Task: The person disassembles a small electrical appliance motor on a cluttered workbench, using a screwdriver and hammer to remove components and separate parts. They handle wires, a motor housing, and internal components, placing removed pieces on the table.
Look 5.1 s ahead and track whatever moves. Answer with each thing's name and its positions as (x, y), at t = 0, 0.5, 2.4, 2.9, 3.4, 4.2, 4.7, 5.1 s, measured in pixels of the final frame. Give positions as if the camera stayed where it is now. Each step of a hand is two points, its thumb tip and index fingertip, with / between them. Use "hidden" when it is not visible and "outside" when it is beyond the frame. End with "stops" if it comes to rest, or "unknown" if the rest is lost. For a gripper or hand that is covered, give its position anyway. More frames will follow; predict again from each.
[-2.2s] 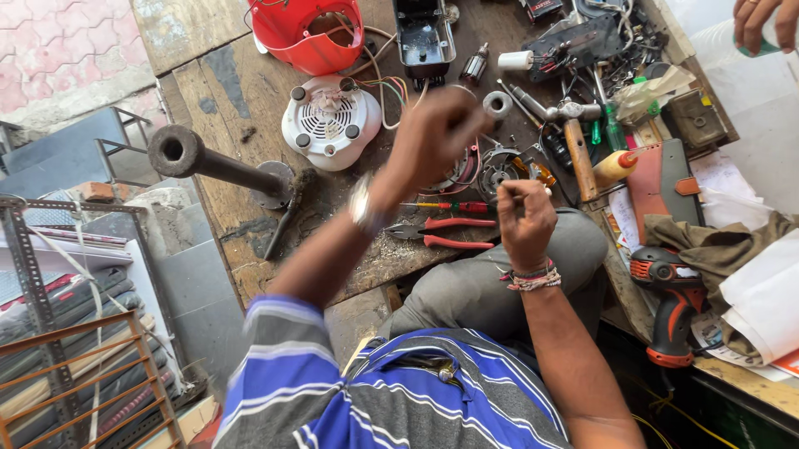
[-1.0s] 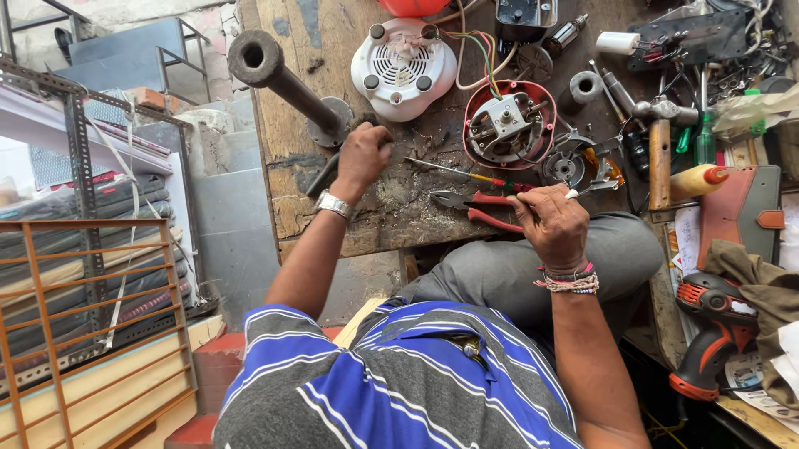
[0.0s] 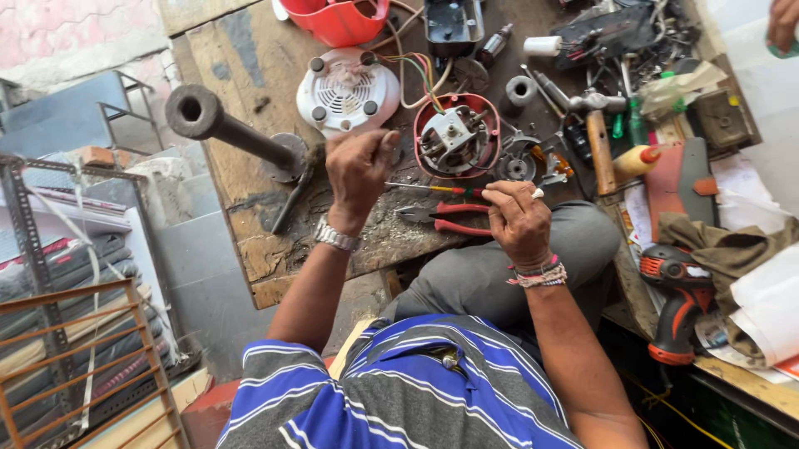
amber-handled screwdriver: (554, 161) hidden (547, 143) (556, 152) (549, 145) stops
left hand: (396, 133)/(386, 131) (410, 144)/(366, 109) unknown
right hand: (493, 198)/(487, 191) (540, 179)/(567, 160) (558, 143)/(565, 126) (559, 148)/(565, 135) (552, 145)/(557, 130) (564, 145)/(568, 133) (726, 154)/(650, 86) (666, 124)/(616, 102)

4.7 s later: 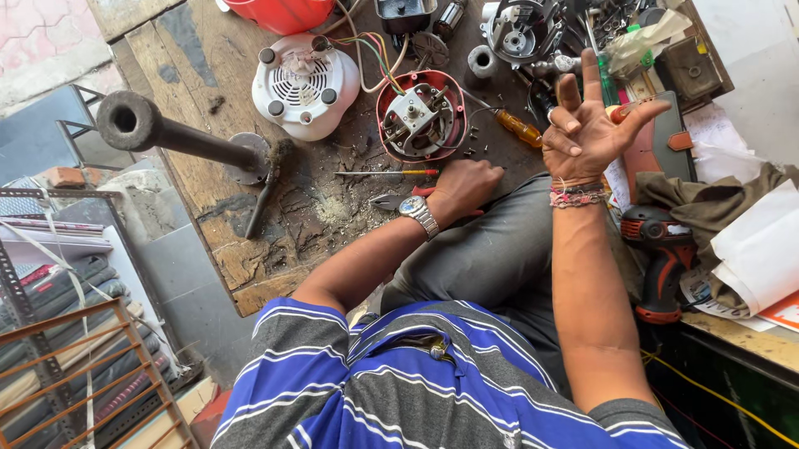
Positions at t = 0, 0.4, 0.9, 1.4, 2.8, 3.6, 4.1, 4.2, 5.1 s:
wired electric motor assembly: (418, 117) (418, 117) (418, 117) (427, 116) (457, 75) (495, 86) (535, 102) (550, 104) (538, 108)
left hand: (488, 183)/(487, 180) (485, 186)/(478, 184) (367, 151)/(357, 158) (432, 135)/(409, 87) (431, 61)/(457, 51) (470, 67)/(466, 39) (517, 140)/(509, 71) (521, 152)/(522, 87) (510, 146)/(493, 94)
right hand: (668, 107)/(590, 47) (609, 83)/(561, 66) (507, 113)/(508, 90) (493, 122)/(498, 110) (509, 104)/(517, 92) (549, 106)/(504, 75) (580, 100)/(534, 75) (578, 96)/(523, 76) (581, 106)/(535, 60)

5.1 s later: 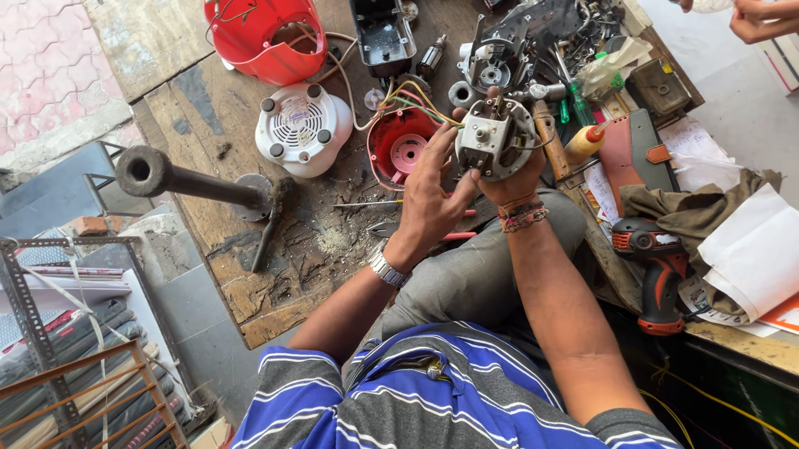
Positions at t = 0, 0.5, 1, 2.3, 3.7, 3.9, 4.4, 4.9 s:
wired electric motor assembly: (494, 137) (477, 133) (478, 132) (482, 119) (411, 126) (410, 127) (414, 132) (412, 135)
left hand: (473, 173)/(452, 127) (448, 152)/(450, 122) (452, 146)/(453, 122) (441, 145)/(446, 115) (380, 115)/(404, 105) (382, 115)/(405, 108) (383, 119)/(404, 110) (384, 122)/(404, 115)
right hand: (538, 132)/(492, 93) (509, 137)/(513, 92) (506, 143)/(508, 102) (504, 147)/(518, 98) (465, 148)/(470, 136) (459, 150)/(464, 145) (481, 160)/(483, 148) (496, 165)/(500, 151)

